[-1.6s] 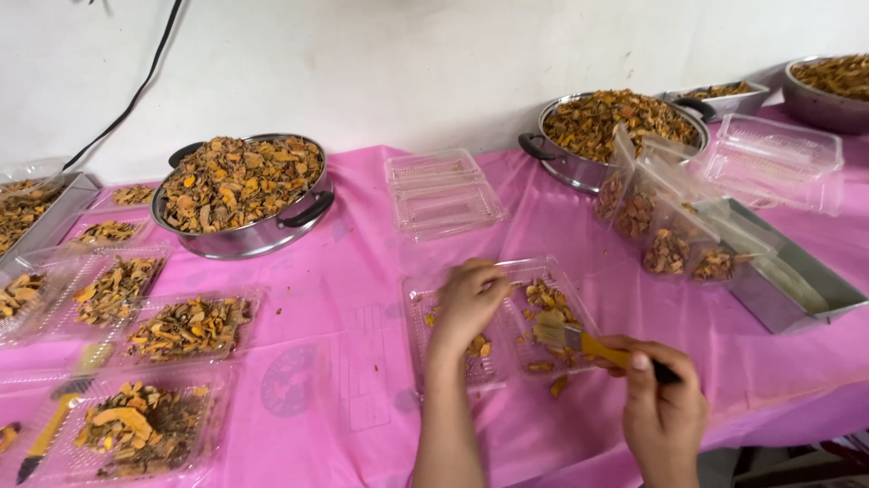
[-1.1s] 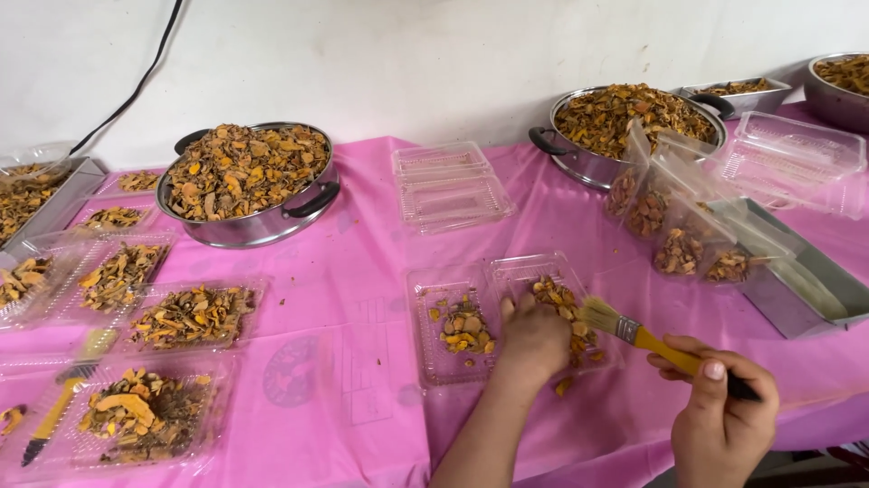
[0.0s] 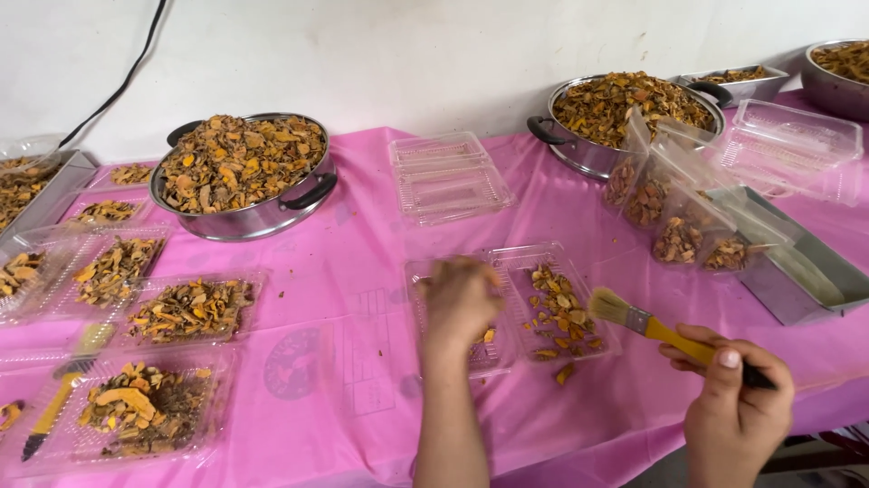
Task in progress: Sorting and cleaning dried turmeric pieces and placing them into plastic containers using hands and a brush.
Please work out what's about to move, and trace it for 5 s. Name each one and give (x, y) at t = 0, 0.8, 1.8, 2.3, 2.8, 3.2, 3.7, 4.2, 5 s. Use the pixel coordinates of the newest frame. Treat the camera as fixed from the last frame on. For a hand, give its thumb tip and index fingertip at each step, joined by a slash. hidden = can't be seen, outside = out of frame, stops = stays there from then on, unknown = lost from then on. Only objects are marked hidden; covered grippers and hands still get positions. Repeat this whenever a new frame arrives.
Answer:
yellow-handled paintbrush: (676, 339) (690, 352) (638, 349) (658, 353) (623, 351) (673, 355) (683, 364) (688, 373) (619, 351)
oblong dried turmeric piece: (565, 373) hidden (558, 283) (570, 287) (556, 277) hidden hidden hidden hidden
left hand: (496, 303)/(499, 294) (566, 366)/(565, 362) (563, 296)/(565, 297) (571, 295)/(581, 278) (557, 290)/(565, 269) (471, 281)/(479, 294) (543, 340)/(548, 320) (560, 326)/(562, 318) (551, 279)/(562, 272)
right hand: (729, 350)/(730, 351) (757, 363)/(751, 362) (685, 393)/(680, 372) (722, 382)/(716, 368) (674, 382)/(679, 366) (729, 370)/(733, 366) (745, 378)/(737, 377) (747, 386)/(747, 386) (660, 357)/(654, 356)

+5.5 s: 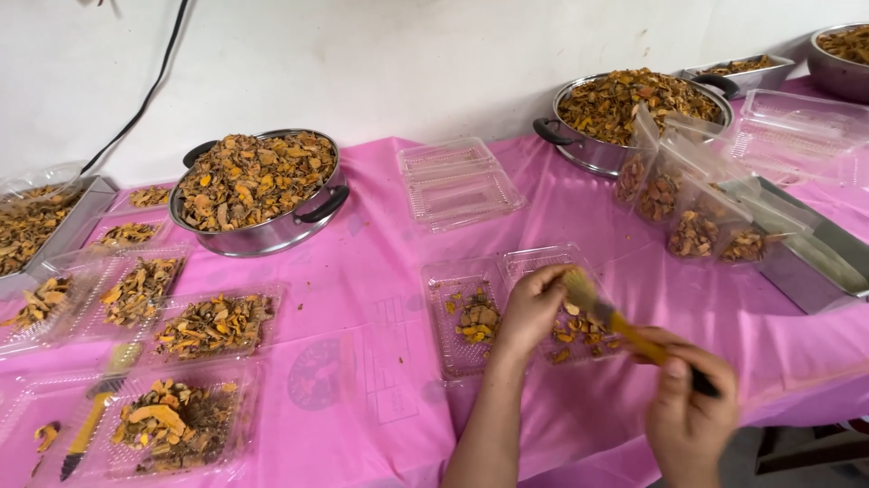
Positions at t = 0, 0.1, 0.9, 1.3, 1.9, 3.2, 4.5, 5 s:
yellow-handled paintbrush: (634, 335) (625, 348) (704, 362) (635, 360) (744, 366) (636, 339) (701, 352) (641, 357)
left hand: (563, 287)/(578, 266) (546, 275)/(558, 265) (546, 393)/(546, 386) (566, 308)/(570, 304) (529, 384)/(504, 376) (571, 287)/(576, 271) (575, 333)/(581, 322) (584, 296)/(589, 287)
right hand: (674, 365)/(672, 353) (661, 356)/(657, 349) (766, 379)/(764, 374) (671, 376)/(668, 363) (815, 385)/(813, 381) (675, 352)/(671, 346) (759, 364)/(758, 361) (681, 364)/(676, 361)

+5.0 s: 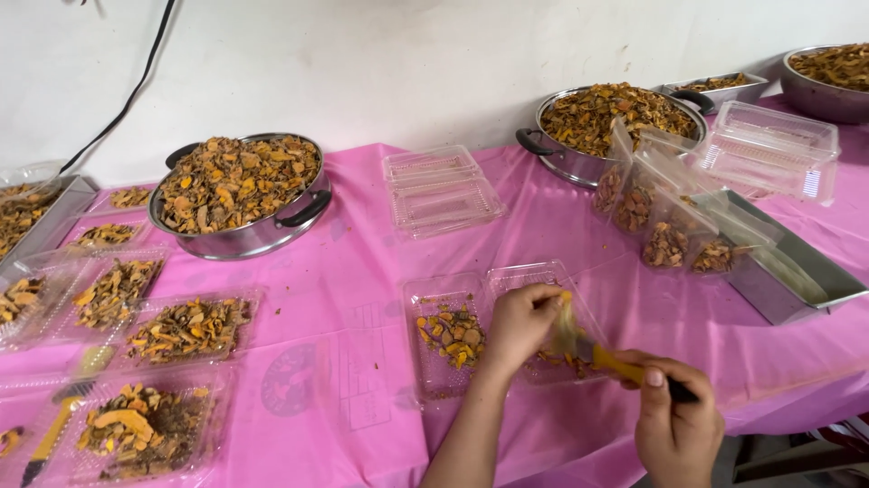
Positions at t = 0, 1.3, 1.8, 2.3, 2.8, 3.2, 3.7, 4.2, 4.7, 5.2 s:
yellow-handled paintbrush: (615, 362) (688, 368) (611, 352) (658, 352) (613, 357) (608, 368) (710, 379) (731, 393) (673, 359) (654, 366)
curled dried turmeric piece: hidden hidden (549, 295) (551, 292) (537, 291) (526, 291) hidden hidden hidden hidden
left hand: (563, 301)/(569, 292) (550, 338)/(558, 328) (547, 296)/(557, 302) (544, 294)/(558, 289) (538, 283)/(562, 290) (514, 290)/(533, 293) (468, 311)/(476, 325) (561, 356)/(564, 354) (569, 299)/(577, 313) (559, 298)/(565, 307)
right hand: (653, 369)/(649, 366) (747, 389)/(741, 384) (644, 362)/(641, 354) (711, 381)/(704, 368) (666, 380)/(663, 374) (653, 372)/(644, 367) (788, 400)/(782, 393) (816, 412)/(808, 404) (730, 392)/(726, 374) (705, 383)/(698, 370)

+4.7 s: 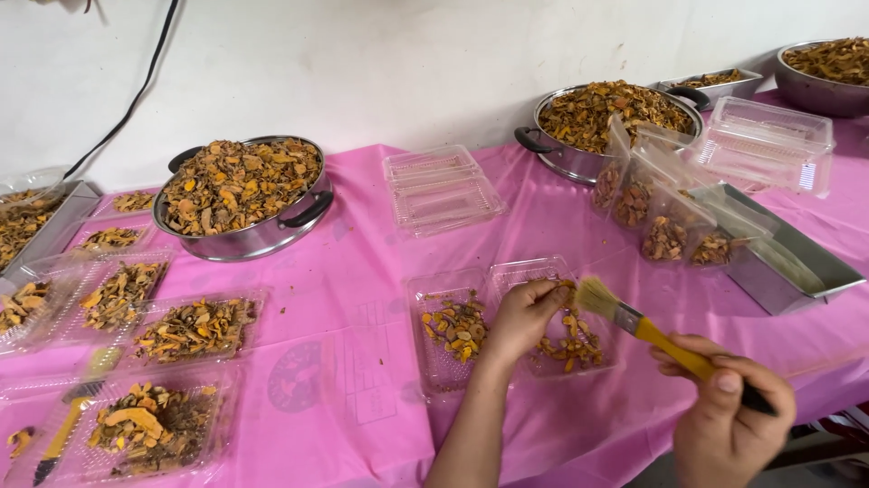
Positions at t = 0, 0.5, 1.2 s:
yellow-handled paintbrush: (669, 346) (651, 353) (699, 365)
left hand: (566, 291)/(575, 304) (557, 291)/(563, 299) (525, 328)/(523, 299)
right hand: (725, 376)/(721, 358) (701, 368)/(694, 356) (762, 377)/(757, 374)

